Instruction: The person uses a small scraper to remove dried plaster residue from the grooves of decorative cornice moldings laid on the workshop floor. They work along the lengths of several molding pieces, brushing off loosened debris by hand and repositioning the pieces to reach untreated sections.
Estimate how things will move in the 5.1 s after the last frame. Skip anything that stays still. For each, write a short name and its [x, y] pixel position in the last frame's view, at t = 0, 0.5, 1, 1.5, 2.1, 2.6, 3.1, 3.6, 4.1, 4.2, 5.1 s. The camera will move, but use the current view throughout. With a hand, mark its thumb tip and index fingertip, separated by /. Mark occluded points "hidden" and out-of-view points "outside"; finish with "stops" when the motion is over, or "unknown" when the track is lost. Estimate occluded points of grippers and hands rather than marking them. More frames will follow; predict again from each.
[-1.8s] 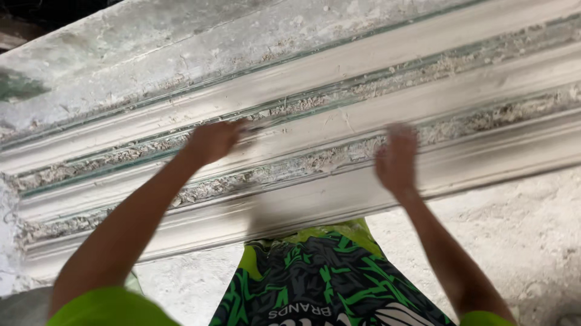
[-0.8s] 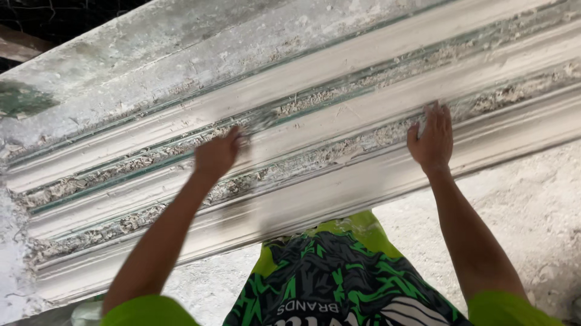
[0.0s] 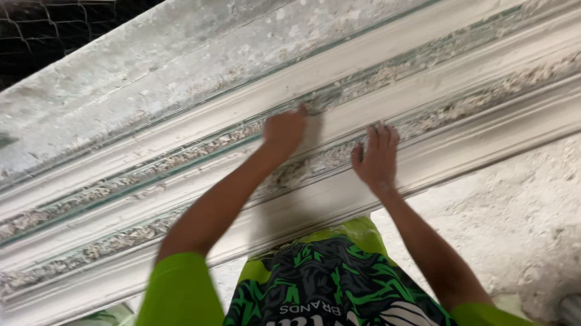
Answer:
small metal scraper: [313, 108] [283, 131] [336, 109] [379, 94] [354, 108] [369, 89] [453, 60] [343, 95] [507, 32] [490, 44] [401, 85]
left hand: [299, 127]/[302, 101] [256, 150]/[269, 132] [306, 126]/[322, 109] [354, 107]/[379, 102] [331, 124]/[337, 113] [342, 96]/[373, 87] [438, 66]/[436, 51] [337, 103]/[328, 92] [485, 54]/[492, 33] [460, 63]/[470, 45] [375, 101]/[394, 86]
right hand: [359, 145]/[369, 128] [449, 107]/[458, 89] [453, 106]/[468, 85] [450, 108]/[467, 89] [445, 113]/[462, 96] [445, 109]/[462, 89] [436, 113]/[456, 91] [560, 62]/[563, 58] [554, 68]/[571, 39] [551, 70]/[570, 40] [543, 72]/[565, 44]

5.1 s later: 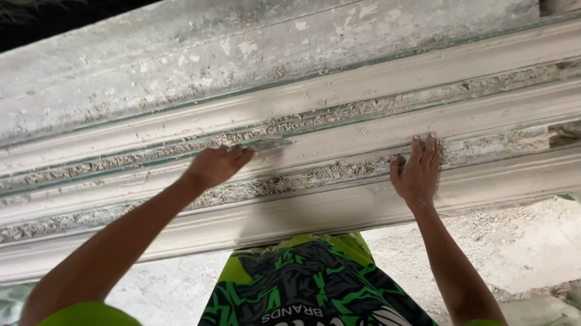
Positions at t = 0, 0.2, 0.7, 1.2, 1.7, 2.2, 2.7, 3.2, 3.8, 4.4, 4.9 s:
small metal scraper: [265, 146] [324, 134] [345, 124] [367, 107] [347, 115] [495, 82] [383, 123] [410, 116] [478, 100] [537, 90] [571, 76]
left hand: [238, 156]/[257, 146] [301, 144]/[326, 136] [318, 129]/[339, 118] [356, 127]/[355, 102] [336, 127]/[335, 108] [484, 86]/[461, 101] [361, 134]/[378, 122] [379, 128]/[400, 115] [450, 110]/[453, 106] [512, 100]/[517, 92] [547, 84]/[558, 73]
right hand: [397, 158]/[417, 137] [396, 157]/[417, 137] [407, 152]/[422, 131] [393, 154]/[412, 133] [522, 127]/[549, 106] [526, 128]/[563, 106] [515, 134]/[551, 116] [521, 135]/[552, 117] [519, 134]/[545, 119] [520, 131]/[548, 116] [530, 131]/[555, 113]

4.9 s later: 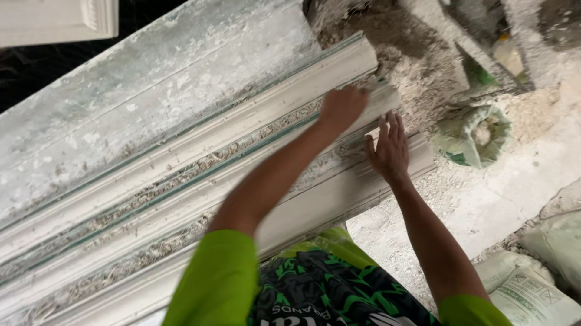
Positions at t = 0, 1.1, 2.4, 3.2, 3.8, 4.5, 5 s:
small metal scraper: [370, 87] [358, 91] outside outside outside outside outside
left hand: [356, 98]/[361, 86] [342, 105]/[348, 88] outside outside outside outside outside
right hand: [369, 134]/[384, 114] [370, 138]/[385, 119] [174, 303]/[179, 299] outside outside outside outside

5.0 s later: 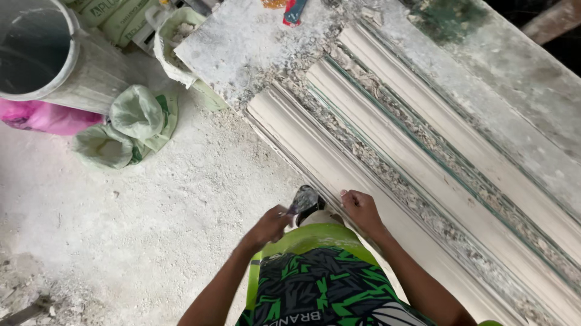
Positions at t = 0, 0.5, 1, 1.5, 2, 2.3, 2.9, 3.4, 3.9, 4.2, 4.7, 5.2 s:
small metal scraper: [301, 201] [324, 154] [350, 153] [328, 134] [330, 133] [315, 124] [320, 132] [305, 96] [334, 143] [315, 114] [321, 119] [348, 141]
left hand: [291, 217]/[291, 220] [318, 158]/[324, 150] [339, 148]/[345, 140] [314, 133]/[316, 124] [316, 136]/[320, 125] [307, 124]/[309, 113] [320, 155]/[317, 158] [291, 101]/[305, 94] [319, 138]/[334, 143] [296, 102]/[313, 111] [299, 105]/[319, 115] [323, 125]/[341, 133]
right hand: [341, 194]/[343, 205] [327, 163]/[330, 146] [353, 158]/[357, 151] [327, 137]/[330, 127] [329, 136]/[331, 124] [317, 124]/[318, 113] [318, 161]/[319, 153] [416, 231]/[428, 230] [412, 236]/[432, 241] [409, 238]/[429, 242] stops

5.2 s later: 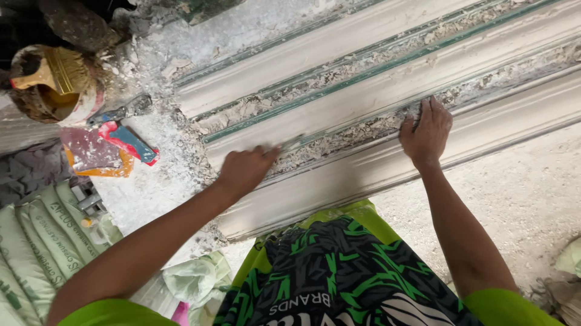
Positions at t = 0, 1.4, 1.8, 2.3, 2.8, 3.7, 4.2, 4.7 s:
small metal scraper: [287, 144] [327, 132] [334, 131] [377, 118] [385, 103] [377, 104] [384, 100] [368, 104]
left hand: [259, 164]/[275, 148] [309, 152]/[325, 133] [319, 150]/[333, 131] [345, 135]/[361, 116] [363, 116]/[376, 103] [350, 115]/[365, 102] [363, 112]/[371, 99] [354, 117]/[360, 105]
right hand: [411, 117]/[425, 100] [410, 120]/[424, 103] [410, 120]/[423, 104] [410, 121]/[419, 106] [401, 120]/[417, 103] [498, 79]/[513, 61] [503, 79]/[519, 58] [503, 80]/[521, 58]

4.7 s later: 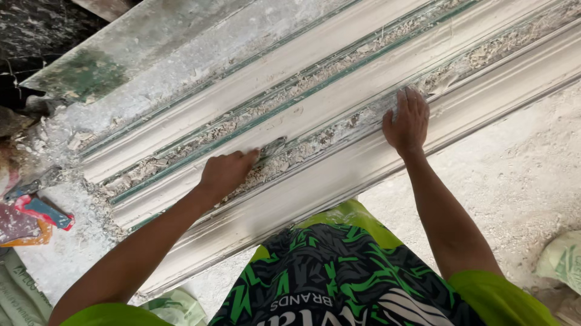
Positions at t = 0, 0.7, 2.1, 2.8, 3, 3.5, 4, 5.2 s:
small metal scraper: [270, 148] [295, 137] [312, 131] [303, 134] [365, 98] [346, 110] [325, 126] [500, 43]
left hand: [257, 162]/[264, 149] [278, 153]/[286, 136] [289, 154]/[300, 135] [280, 154]/[292, 137] [339, 116]/[350, 104] [326, 132]/[333, 117] [292, 140]/[316, 124] [485, 52]/[478, 53]
right hand: [391, 111]/[400, 91] [391, 114]/[401, 93] [388, 118]/[398, 98] [386, 116]/[394, 100] [386, 116]/[392, 106] [382, 118]/[389, 109] [381, 118]/[386, 112] [494, 55]/[503, 38]

